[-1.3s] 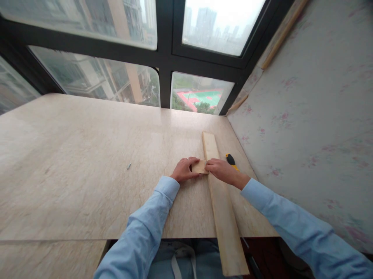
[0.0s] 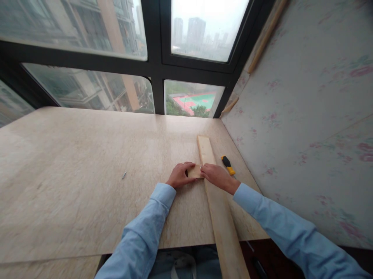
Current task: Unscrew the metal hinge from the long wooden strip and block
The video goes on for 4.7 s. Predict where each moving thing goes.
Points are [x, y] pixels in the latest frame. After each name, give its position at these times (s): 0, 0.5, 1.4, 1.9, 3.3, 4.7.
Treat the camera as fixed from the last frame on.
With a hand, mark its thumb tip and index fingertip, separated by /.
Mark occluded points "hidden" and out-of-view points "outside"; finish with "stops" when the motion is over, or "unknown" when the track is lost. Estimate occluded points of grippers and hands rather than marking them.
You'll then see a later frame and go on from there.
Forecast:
small wooden block: [195, 171] [196, 170] [196, 171] [181, 174] [128, 185] [128, 185]
dark metal screw: hidden hidden [204, 170] [204, 172] [205, 172] [203, 180]
left hand: [196, 180]/[196, 165] [196, 179]/[196, 165] [196, 179]/[196, 165] [184, 181]/[179, 169] [156, 182]/[150, 175] [207, 185]/[205, 178]
right hand: [202, 174]/[203, 175] [206, 172]/[201, 175] [206, 171]/[204, 168] [209, 172]/[204, 170] [208, 173]/[204, 171] [208, 181]/[206, 177]

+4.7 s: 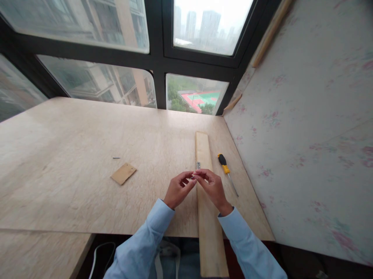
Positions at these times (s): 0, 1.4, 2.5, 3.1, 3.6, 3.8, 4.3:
yellow and black screwdriver: [225, 167] [225, 167] [224, 166] [225, 153] [214, 151] stops
long wooden strip: [207, 201] [207, 201] [207, 198] [207, 198] [207, 193] stops
dark metal screw: [194, 175] [106, 179] stops
left hand: [196, 180]/[195, 174] [151, 177]/[151, 171] [199, 172]/[195, 171] [198, 177]/[196, 174] stops
right hand: [197, 176]/[196, 173] [228, 190]/[227, 186] [225, 175]/[225, 178] [213, 158]/[212, 157] [205, 156]/[204, 156] stops

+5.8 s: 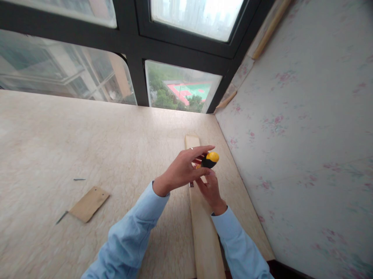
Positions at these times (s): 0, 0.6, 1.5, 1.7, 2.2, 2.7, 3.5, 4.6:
left hand: [211, 170]/[217, 148] [212, 167]/[221, 145] [216, 175]/[217, 149] [221, 178]/[223, 150] [220, 176]/[219, 155] [216, 175]/[224, 157] [218, 174]/[218, 154] [222, 171]/[225, 151]

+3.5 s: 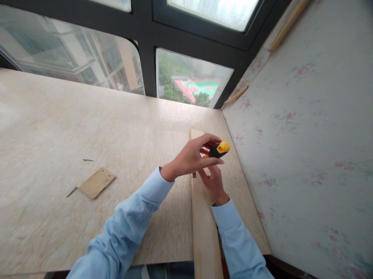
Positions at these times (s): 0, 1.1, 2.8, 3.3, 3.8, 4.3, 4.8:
yellow and black screwdriver: [212, 153] [214, 152] [214, 157] [213, 155] [199, 140] [189, 149] [182, 182]
left hand: [223, 163]/[225, 144] [227, 160]/[232, 141] [222, 165]/[235, 145] [233, 167]/[229, 147] [219, 149]/[211, 128] [189, 154]/[191, 149] [190, 190]/[186, 185]
right hand: [200, 166]/[198, 156] [201, 166]/[198, 159] [198, 166]/[194, 158] [197, 165]/[191, 158] [194, 166]/[194, 168] [197, 168]/[191, 166] [195, 167]/[192, 170]

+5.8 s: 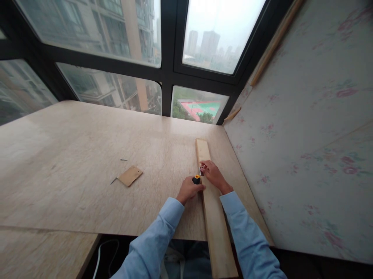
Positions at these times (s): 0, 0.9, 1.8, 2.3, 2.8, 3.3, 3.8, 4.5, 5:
yellow and black screwdriver: [196, 181] [196, 181] hidden hidden hidden [189, 180] [201, 179] [208, 172] [217, 171]
long wooden strip: [212, 201] [212, 201] hidden hidden [207, 177] [212, 203] stops
dark metal screw: [202, 166] [205, 165] [146, 173] [129, 164] stops
right hand: [203, 168]/[200, 165] [209, 161]/[209, 159] [144, 176]/[144, 170] [130, 167]/[126, 162] [148, 164]/[147, 161] [214, 181]/[213, 179] [204, 192]/[203, 186] [206, 177]/[206, 173] [212, 178]/[213, 172]

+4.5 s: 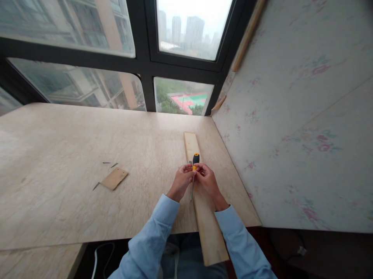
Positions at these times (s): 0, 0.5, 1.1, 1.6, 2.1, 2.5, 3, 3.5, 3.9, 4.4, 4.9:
yellow and black screwdriver: [195, 166] [203, 164] [221, 155] [211, 152] [211, 153] [208, 154] [206, 151] stops
left hand: [197, 171]/[192, 165] [201, 168]/[200, 163] [191, 169]/[187, 166] [193, 170]/[188, 164] [196, 171]/[193, 167] stops
right hand: [193, 171]/[194, 166] [198, 171]/[199, 165] [216, 156]/[217, 152] [207, 155]/[209, 150] [207, 156]/[209, 151] [203, 157]/[204, 151] [204, 155]/[202, 147] [203, 156]/[201, 151] [198, 159]/[200, 154] stops

